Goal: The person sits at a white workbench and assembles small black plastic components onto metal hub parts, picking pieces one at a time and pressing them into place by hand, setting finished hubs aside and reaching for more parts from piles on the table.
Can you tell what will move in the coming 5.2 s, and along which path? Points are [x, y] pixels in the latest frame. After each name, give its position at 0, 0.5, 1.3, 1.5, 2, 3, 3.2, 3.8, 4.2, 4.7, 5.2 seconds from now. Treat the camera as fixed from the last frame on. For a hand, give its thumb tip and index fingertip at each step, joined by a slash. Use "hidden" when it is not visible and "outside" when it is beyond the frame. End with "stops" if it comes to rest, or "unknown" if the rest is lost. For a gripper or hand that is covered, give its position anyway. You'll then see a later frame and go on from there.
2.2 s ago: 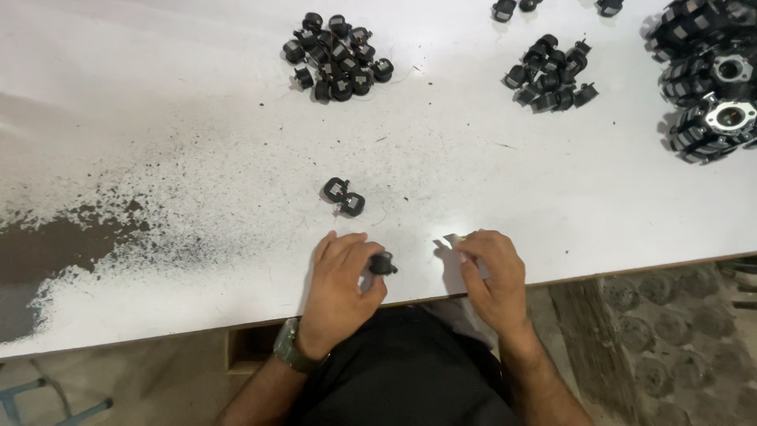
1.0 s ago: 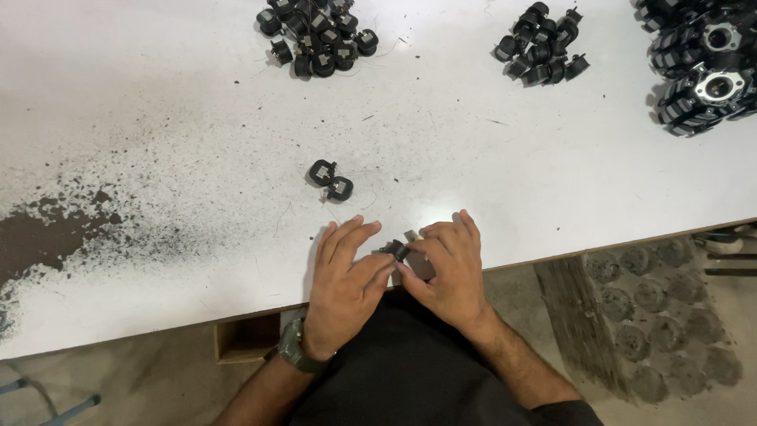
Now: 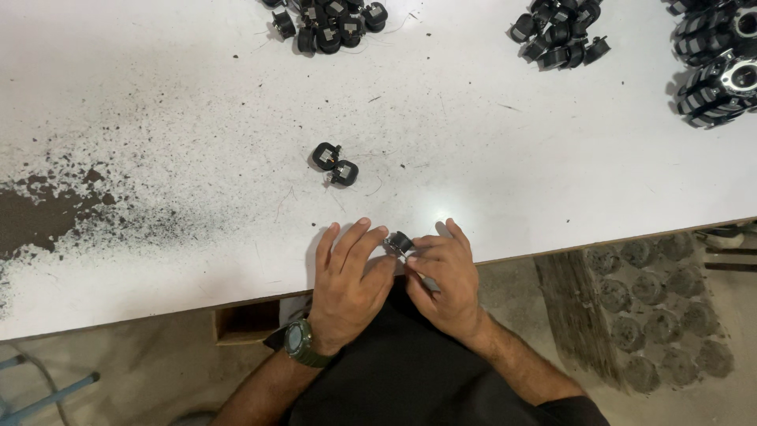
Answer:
small blade with taped handle: [416, 272] [419, 277] [429, 222] [416, 224] [416, 229] [423, 280] [422, 283] [455, 217] [412, 220] [418, 231] [420, 281]
small black plastic bobbin: [399, 243] [399, 243] [399, 243] [403, 243] [405, 250] [405, 252] [402, 253] [531, 105] stops
small black plastic bobbin: [344, 173] [344, 173] [344, 173] [344, 173] [344, 173] [344, 173] [344, 173] [346, 171] [397, 247] stops
left hand: [391, 263]/[388, 262] [387, 258]/[384, 254] [383, 253]/[372, 230] [391, 248]/[390, 237] [393, 257]/[391, 248] [391, 262]/[385, 261] [391, 262]/[385, 261] [358, 184]/[327, 176] [392, 259]/[391, 232] [387, 261]/[385, 253] [388, 267]/[387, 258]
right hand: [408, 267]/[412, 262] [409, 272]/[414, 269] [413, 262]/[416, 239] [399, 259]/[405, 232] [399, 264]/[406, 242] [410, 275]/[414, 268] [410, 275]/[412, 269] [452, 224]/[453, 213] [402, 264]/[406, 232] [402, 263]/[411, 239] [408, 276]/[411, 268]

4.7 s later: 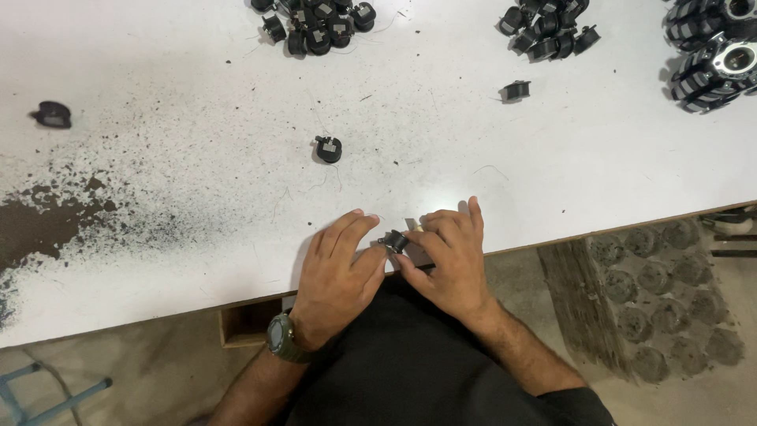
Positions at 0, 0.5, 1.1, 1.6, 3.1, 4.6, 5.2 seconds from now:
small blade with taped handle: [414, 226] [417, 276] [416, 281] [416, 286] [414, 232] [419, 282] [459, 203]
small black plastic bobbin: [395, 241] [393, 244] [393, 245] [393, 243] [399, 248] [402, 251] [534, 135]
left hand: [383, 257]/[380, 249] [384, 263]/[383, 254] [390, 263]/[388, 259] [384, 258]/[381, 253] [383, 255]/[382, 245] [389, 261]/[383, 261] [355, 149]/[318, 148]
right hand: [399, 258]/[406, 235] [406, 271]/[407, 263] [403, 271]/[405, 266] [402, 274]/[403, 271] [398, 261]/[407, 244] [406, 272]/[409, 267] [458, 212]/[461, 202]

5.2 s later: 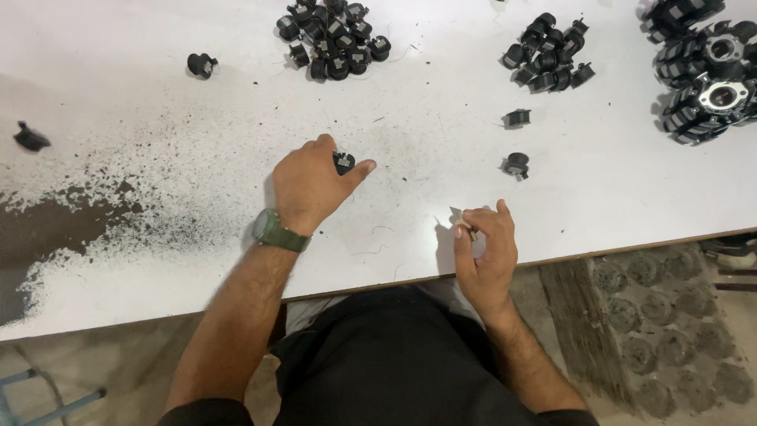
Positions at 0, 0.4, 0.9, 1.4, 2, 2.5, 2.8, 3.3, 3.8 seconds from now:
small blade with taped handle: [462, 220] [419, 222] [420, 231] [424, 234] [424, 231] [428, 285] [427, 286] [427, 289] [425, 294]
small black plastic bobbin: [343, 162] [388, 231] [408, 252] [411, 252] [408, 253] stops
left hand: [366, 167]/[331, 165] [400, 235]/[383, 234] [396, 267]/[398, 244] [389, 281]/[385, 272] [394, 270]/[392, 260] [394, 268]/[393, 260] [394, 269]/[395, 261] [400, 266]/[398, 263] [393, 265]/[393, 261]
right hand: [461, 229]/[464, 219] [407, 265]/[415, 233] [408, 271]/[413, 241] [407, 268]/[417, 247] [409, 272]/[421, 244] [416, 279]/[420, 270] [415, 279]/[420, 272] [415, 280]/[418, 274] [412, 283]/[414, 281]

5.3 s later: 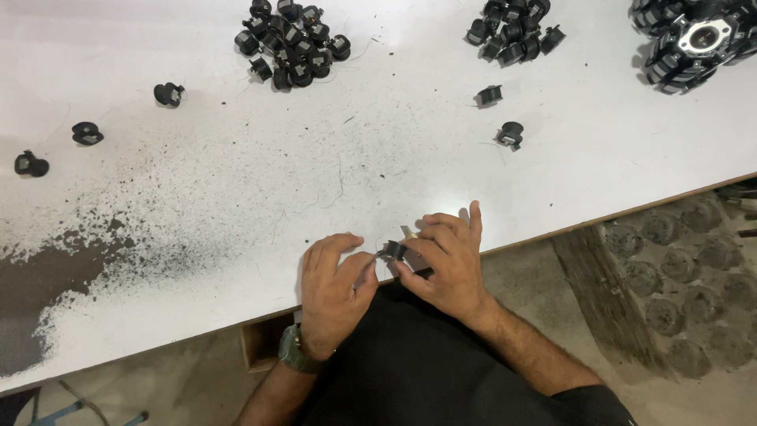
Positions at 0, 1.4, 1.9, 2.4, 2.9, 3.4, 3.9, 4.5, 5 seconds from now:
small blade with taped handle: [409, 234] [421, 279] [470, 208] [476, 85] [290, 280] [410, 222] [415, 216] [444, 217] [397, 221]
small black plastic bobbin: [394, 251] [405, 252] [535, 64] stops
small black plastic bobbin: [169, 95] [169, 95] [169, 95] [169, 95] [169, 95] [169, 95] [322, 170] [343, 212] [363, 252]
small black plastic bobbin: [32, 164] [32, 164] [32, 164] [32, 164] [32, 164] [156, 162] [271, 160] [304, 193] [303, 195]
small black plastic bobbin: [86, 134] [86, 134] [86, 134] [86, 134] [86, 134] [79, 122] hidden hidden [321, 208]
left hand: [372, 264]/[370, 256] [389, 264]/[384, 262] [400, 267]/[397, 261] [282, 293]/[283, 285] [172, 261]/[146, 245] [75, 78]/[60, 76] [327, 183]/[320, 157] [342, 230]/[348, 216] [368, 264]/[362, 235]
right hand: [397, 265]/[406, 244] [409, 274]/[410, 266] [468, 219]/[474, 205] [472, 85]/[472, 68] [295, 289]/[287, 277] [413, 223]/[405, 228] [421, 221]/[411, 223] [444, 224]/[439, 220] [408, 248]/[397, 232]

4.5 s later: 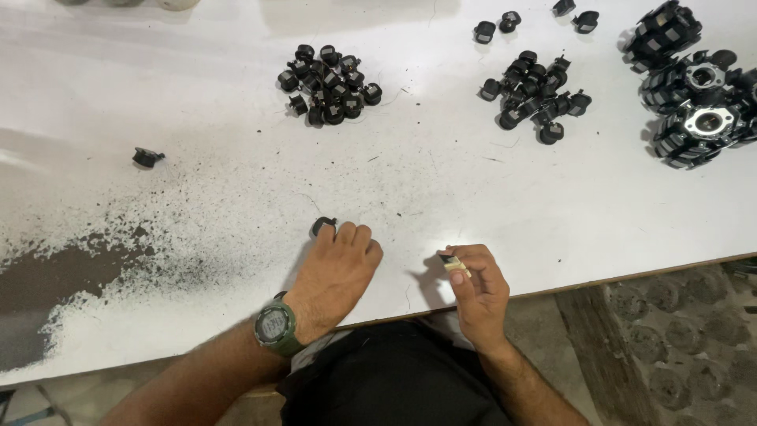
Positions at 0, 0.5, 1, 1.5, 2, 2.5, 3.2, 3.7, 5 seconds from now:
small blade with taped handle: [454, 265] [408, 263] [405, 266] [412, 266] [411, 317] [410, 320] [412, 326] [409, 281] [403, 279]
small black plastic bobbin: [357, 248] [372, 290] [387, 286] [388, 289] [387, 288] [386, 288] [385, 287] [380, 283] [390, 294]
left hand: [355, 266]/[362, 253] [376, 303]/[374, 274] [373, 304]/[373, 293] [377, 306]/[373, 297] [378, 305]/[375, 295] [383, 307]/[382, 301] [377, 305]/[375, 299] [366, 300]/[357, 273] [380, 304]/[377, 295]
right hand: [453, 272]/[449, 268] [417, 292]/[408, 275] [394, 303]/[401, 281] [402, 303]/[405, 284] [401, 313]/[401, 306] [398, 314]/[399, 308] [399, 314]/[398, 312] [407, 298]/[397, 290] [392, 308]/[397, 289]

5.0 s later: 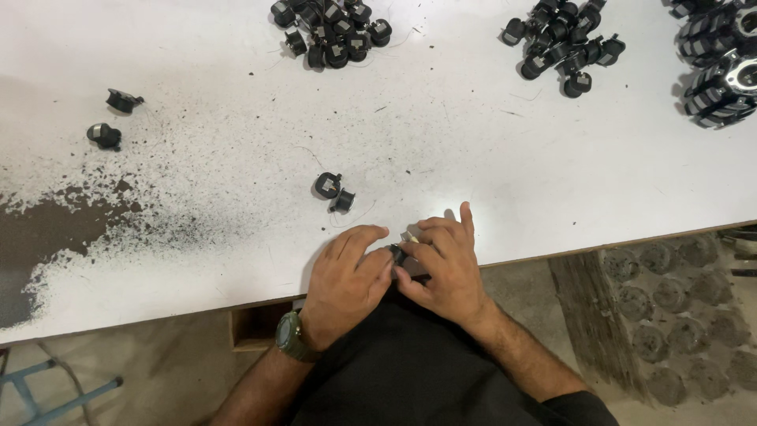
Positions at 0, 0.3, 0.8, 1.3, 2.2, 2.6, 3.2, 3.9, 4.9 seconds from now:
small blade with taped handle: [410, 238] [414, 234] [417, 271] [418, 279] [416, 225] [423, 219] [424, 222] [424, 272] [424, 291]
small black plastic bobbin: [397, 253] [395, 253] [402, 252] [402, 250] [483, 170] stops
small black plastic bobbin: [342, 201] [342, 201] [342, 201] [342, 201] [394, 238] [402, 238] [403, 242] stops
right hand: [399, 267]/[405, 249] [397, 268]/[405, 248] [410, 272]/[411, 261] [408, 269]/[404, 263] [412, 259]/[413, 238] [411, 254]/[416, 232] [414, 256]/[417, 236] [415, 268]/[416, 261] [413, 280]/[413, 279]

